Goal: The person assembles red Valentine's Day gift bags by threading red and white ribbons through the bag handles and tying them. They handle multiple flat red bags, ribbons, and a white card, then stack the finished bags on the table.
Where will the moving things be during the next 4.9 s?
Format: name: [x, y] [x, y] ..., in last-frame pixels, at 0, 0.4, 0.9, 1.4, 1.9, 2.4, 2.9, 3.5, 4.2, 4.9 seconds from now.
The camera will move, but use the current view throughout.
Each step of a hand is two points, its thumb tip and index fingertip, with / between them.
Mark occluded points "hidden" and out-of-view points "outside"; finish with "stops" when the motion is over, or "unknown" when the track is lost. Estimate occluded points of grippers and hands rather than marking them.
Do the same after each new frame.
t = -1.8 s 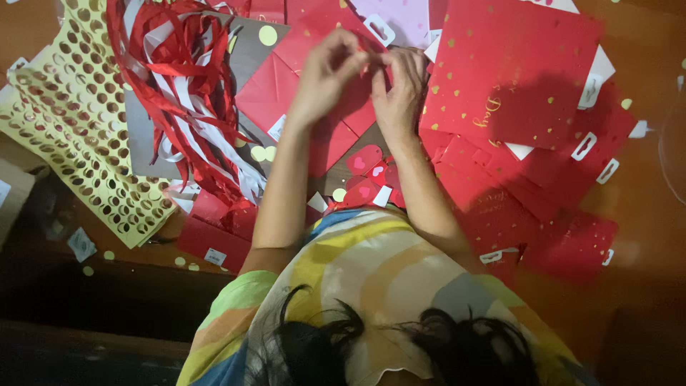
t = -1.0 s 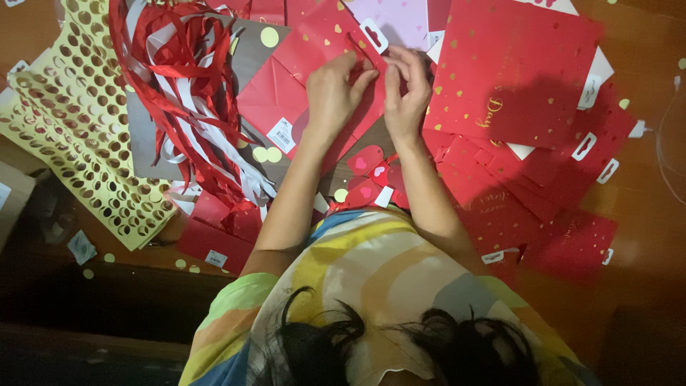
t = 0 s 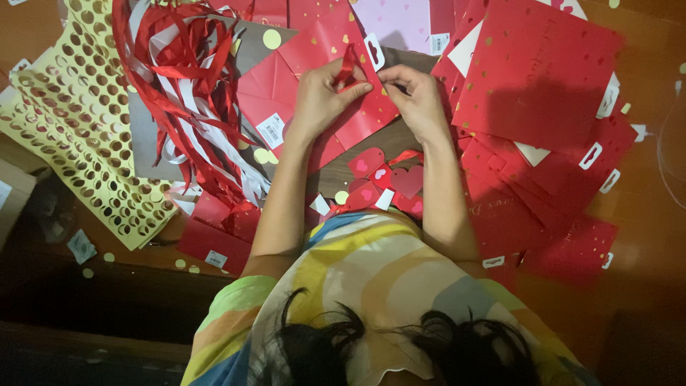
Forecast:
left hand: [370, 88]/[358, 82] [370, 90]/[356, 76] [369, 90]/[356, 78] [371, 94]/[360, 83] [374, 94]/[367, 86] [352, 74]/[358, 82] [319, 52]/[331, 46] [350, 66]/[347, 59] [325, 61]/[321, 57] [352, 69]/[349, 66]
right hand: [385, 88]/[376, 79] [385, 83]/[377, 81] [383, 83]/[376, 81] [384, 84]/[378, 80] [386, 90]/[381, 87] [380, 76]/[378, 54] [378, 77]/[379, 56] [374, 75]/[366, 57] [364, 75]/[366, 55] [360, 70]/[364, 61]

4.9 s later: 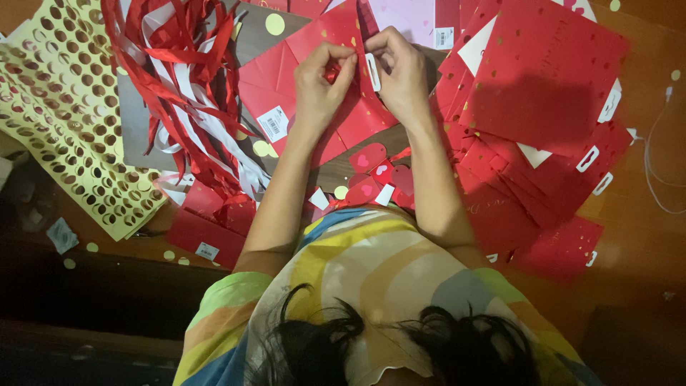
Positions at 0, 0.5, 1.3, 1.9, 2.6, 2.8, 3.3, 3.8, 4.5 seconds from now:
red Valentine's gift bag with ribbon handles: [315, 81] [316, 81] [322, 83] [325, 85] [332, 59] [390, 24] [321, 53] stops
left hand: [352, 56]/[349, 53] [354, 59]/[351, 52] [358, 73]/[364, 46] [358, 74]/[372, 47] [239, 61]/[240, 35] [239, 53]/[192, 30] [363, 64]/[351, 58] [387, 68]/[380, 66] [362, 49]/[362, 50]
right hand: [359, 58]/[364, 48] [367, 55]/[369, 46] [385, 56]/[384, 40] [397, 53]/[388, 41] [416, 61]/[423, 42] [439, 89]/[450, 93] [401, 91]/[391, 73] [392, 80]/[399, 47] [375, 75]/[383, 70]

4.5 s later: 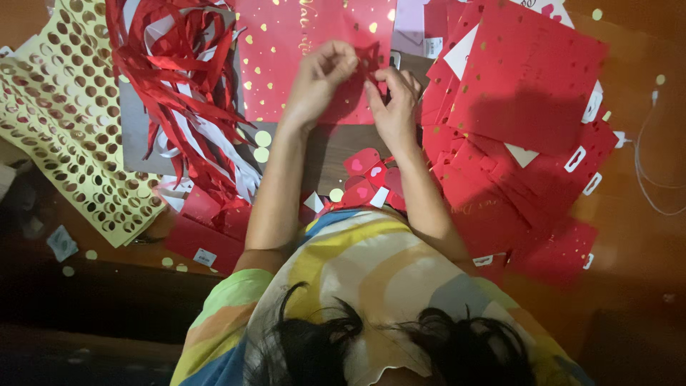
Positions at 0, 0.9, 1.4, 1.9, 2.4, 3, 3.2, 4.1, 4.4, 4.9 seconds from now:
red Valentine's gift bag with ribbon handles: [315, 60] [310, 71] [306, 75] stops
left hand: [355, 58]/[354, 60] [368, 85]/[363, 79] [364, 79]/[359, 77] [365, 81]/[361, 76] [365, 85]/[363, 78] [365, 86]/[359, 82] [364, 88]/[359, 83] stops
right hand: [367, 84]/[375, 79] [387, 79]/[385, 61] [376, 92]/[371, 80] [380, 89]/[374, 79] [376, 87]/[373, 82] [379, 89]/[372, 85] [378, 89]/[371, 87] [379, 88]/[376, 82] [375, 89]/[371, 85] [374, 90]/[371, 89]

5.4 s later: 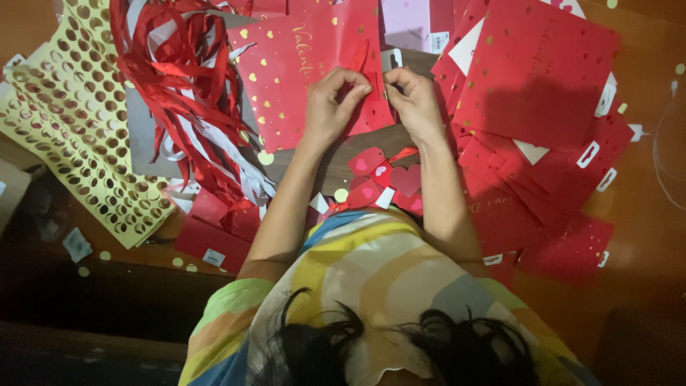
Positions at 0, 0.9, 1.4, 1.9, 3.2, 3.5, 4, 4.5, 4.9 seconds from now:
red Valentine's gift bag with ribbon handles: [311, 73] [313, 71] [313, 70] [314, 73] [312, 87] stops
left hand: [366, 87]/[361, 86] [367, 90]/[362, 86] [369, 91]/[365, 84] [342, 65]/[335, 55] [359, 63]/[357, 50] [354, 63]/[352, 60] [364, 71]/[360, 66] stops
right hand: [382, 85]/[378, 86] [385, 97]/[383, 93] [383, 90]/[380, 89] [372, 88]/[372, 70] [389, 69]/[384, 80] [386, 66]/[379, 56] [381, 68]/[378, 49] [378, 72]/[379, 64] [378, 68]/[375, 63]

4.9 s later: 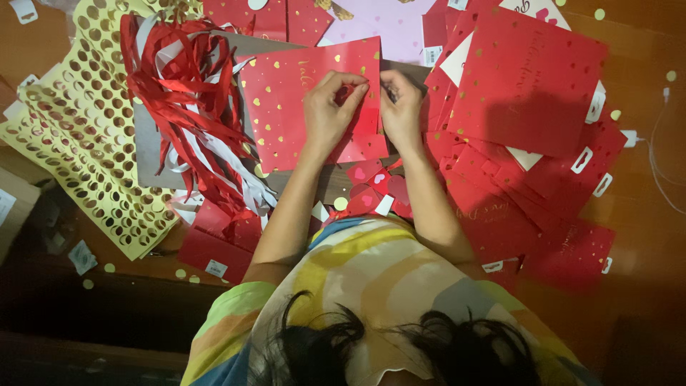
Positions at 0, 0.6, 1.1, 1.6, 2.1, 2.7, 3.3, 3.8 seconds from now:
red Valentine's gift bag with ribbon handles: [315, 104] [313, 104] [313, 105] [311, 109] [311, 106] [318, 98] [370, 98] [388, 104]
left hand: [363, 86]/[359, 82] [359, 88]/[354, 81] [362, 87]/[357, 79] [351, 87]/[351, 82] [242, 60]/[227, 47] [347, 96]/[339, 71] [319, 79]/[246, 35] [322, 115]/[326, 95]
right hand: [375, 84]/[373, 79] [374, 84]/[368, 81] [372, 83]/[365, 75] [367, 85]/[361, 80] [365, 86]/[362, 82] [377, 83]/[370, 79] [441, 99]/[449, 116] [471, 95]/[470, 93]

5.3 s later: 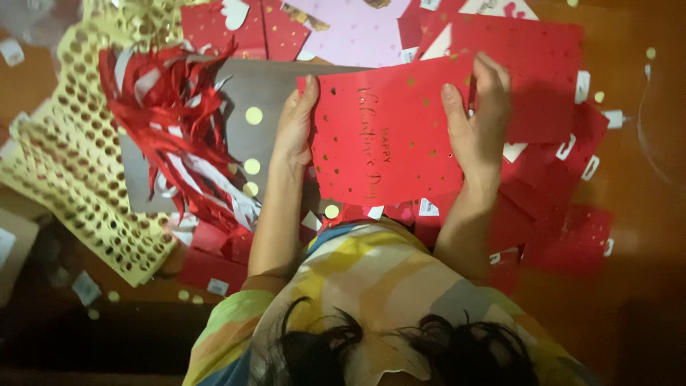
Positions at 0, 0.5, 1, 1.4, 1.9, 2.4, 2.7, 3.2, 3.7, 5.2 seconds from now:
red Valentine's gift bag with ribbon handles: [390, 134] [427, 137] [444, 140] [427, 135] [418, 126] [420, 120] [437, 131] [452, 138] [403, 121] [394, 83]
stack of flat red gift bags: [525, 80] [525, 80] [525, 80] [476, 148] [457, 137] [446, 127] [457, 132] [473, 135] [434, 118] [435, 90]
left hand: [309, 77]/[330, 82] [374, 66]/[376, 42] [431, 48]/[438, 15] [488, 92]/[466, 69] [471, 105]/[459, 58] [466, 99]/[458, 49] [460, 100]/[444, 54] [434, 116]/[421, 72] [381, 111]/[356, 73] [376, 54]/[355, 18]
right hand: [448, 87]/[471, 57] [491, 120]/[531, 100] [480, 134]/[544, 117] [382, 208]/[423, 147] [380, 189]/[395, 149] [418, 232]/[430, 213] [446, 202]/[453, 177] [452, 179]/[482, 156] [435, 168]/[465, 139] [411, 102]/[436, 68]

